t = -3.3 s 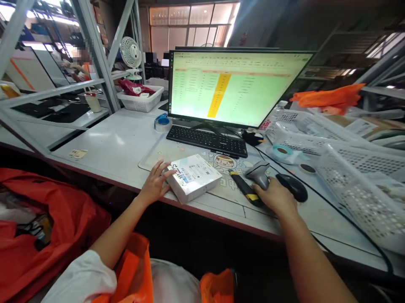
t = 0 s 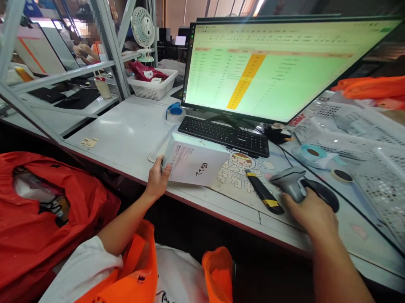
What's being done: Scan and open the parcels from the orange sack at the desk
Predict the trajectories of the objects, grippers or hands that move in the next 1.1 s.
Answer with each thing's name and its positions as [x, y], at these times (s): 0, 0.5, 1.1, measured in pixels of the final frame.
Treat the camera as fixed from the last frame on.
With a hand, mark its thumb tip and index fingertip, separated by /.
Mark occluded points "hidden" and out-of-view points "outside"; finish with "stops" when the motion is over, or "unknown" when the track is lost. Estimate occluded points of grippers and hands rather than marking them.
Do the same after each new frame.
grey barcode scanner: [277, 199] [252, 218] [284, 168]
left hand: [170, 163]/[169, 157] [177, 162]/[179, 160] [174, 161]/[177, 156]

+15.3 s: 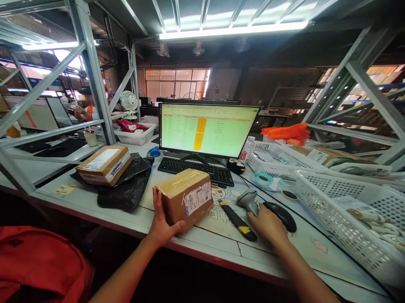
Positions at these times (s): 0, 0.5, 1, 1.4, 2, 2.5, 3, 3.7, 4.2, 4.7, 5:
grey barcode scanner: [251, 204] [245, 245] [252, 201] [252, 208] [251, 224] stops
black and yellow utility knife: [238, 221] [238, 221] [238, 221] [238, 221] [238, 221] [228, 209] [210, 206] [236, 209] [226, 203] [222, 184] [164, 184]
brown cardboard parcel with clear tape: [185, 198] [184, 196] [175, 194] [174, 193] [173, 193] [169, 184] [178, 193] [182, 196] [184, 197] [185, 199] [183, 205]
left hand: [184, 220]/[159, 191] [184, 223]/[160, 192] [166, 216]/[144, 182] [165, 213]/[146, 186] [161, 209]/[146, 185] [162, 204]/[165, 172] [174, 210]/[187, 184] [166, 221]/[152, 184] [169, 219]/[162, 188] [168, 219]/[161, 185] [166, 222]/[163, 187]
right hand: [249, 210]/[256, 207] [254, 270]/[247, 256] [249, 208]/[261, 208] [230, 187]/[231, 181] [213, 179]/[212, 174] [225, 210]/[221, 200] [211, 210]/[205, 193] [224, 194]/[224, 196] [212, 188]/[216, 198] [213, 187]/[216, 181] [170, 182]/[170, 185]

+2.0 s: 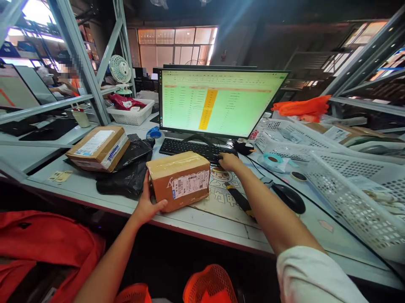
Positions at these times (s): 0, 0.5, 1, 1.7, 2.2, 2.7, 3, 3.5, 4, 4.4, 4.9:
black and yellow utility knife: [240, 200] [240, 195] [225, 198] [254, 200] [245, 194] [246, 175] [172, 176] [257, 186] [240, 209] stops
brown cardboard parcel with clear tape: [179, 180] [176, 173] [186, 182] [190, 183] [191, 185] [193, 187] [191, 193] [187, 188] [189, 189] [186, 190] [189, 187]
left hand: [167, 199]/[149, 172] [168, 194]/[171, 159] [182, 200]/[197, 172] [172, 210]/[155, 170] [175, 209]/[166, 174] [175, 209]/[164, 171] [172, 213]/[167, 173] [163, 205]/[160, 164] [192, 194]/[187, 179] [191, 195]/[185, 183] [192, 197]/[187, 183]
right hand: [221, 162]/[219, 157] [237, 197]/[231, 186] [227, 202]/[217, 182] [240, 183]/[237, 183] [227, 177]/[230, 186] [231, 177]/[232, 168] [177, 170]/[177, 174] [254, 190]/[258, 193] [221, 176]/[218, 169] [191, 176]/[188, 171] [191, 152]/[191, 157]

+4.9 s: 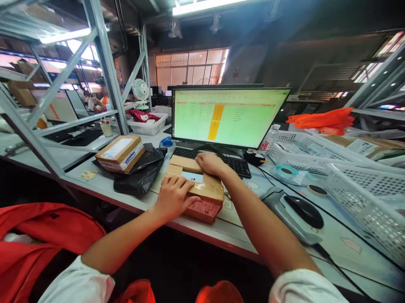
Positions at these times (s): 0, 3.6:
plain white product box: [192, 177] [166, 181]
left hand: [198, 194]/[194, 182] [165, 188]/[159, 180]
right hand: [199, 157]/[199, 162] [229, 196]/[231, 190]

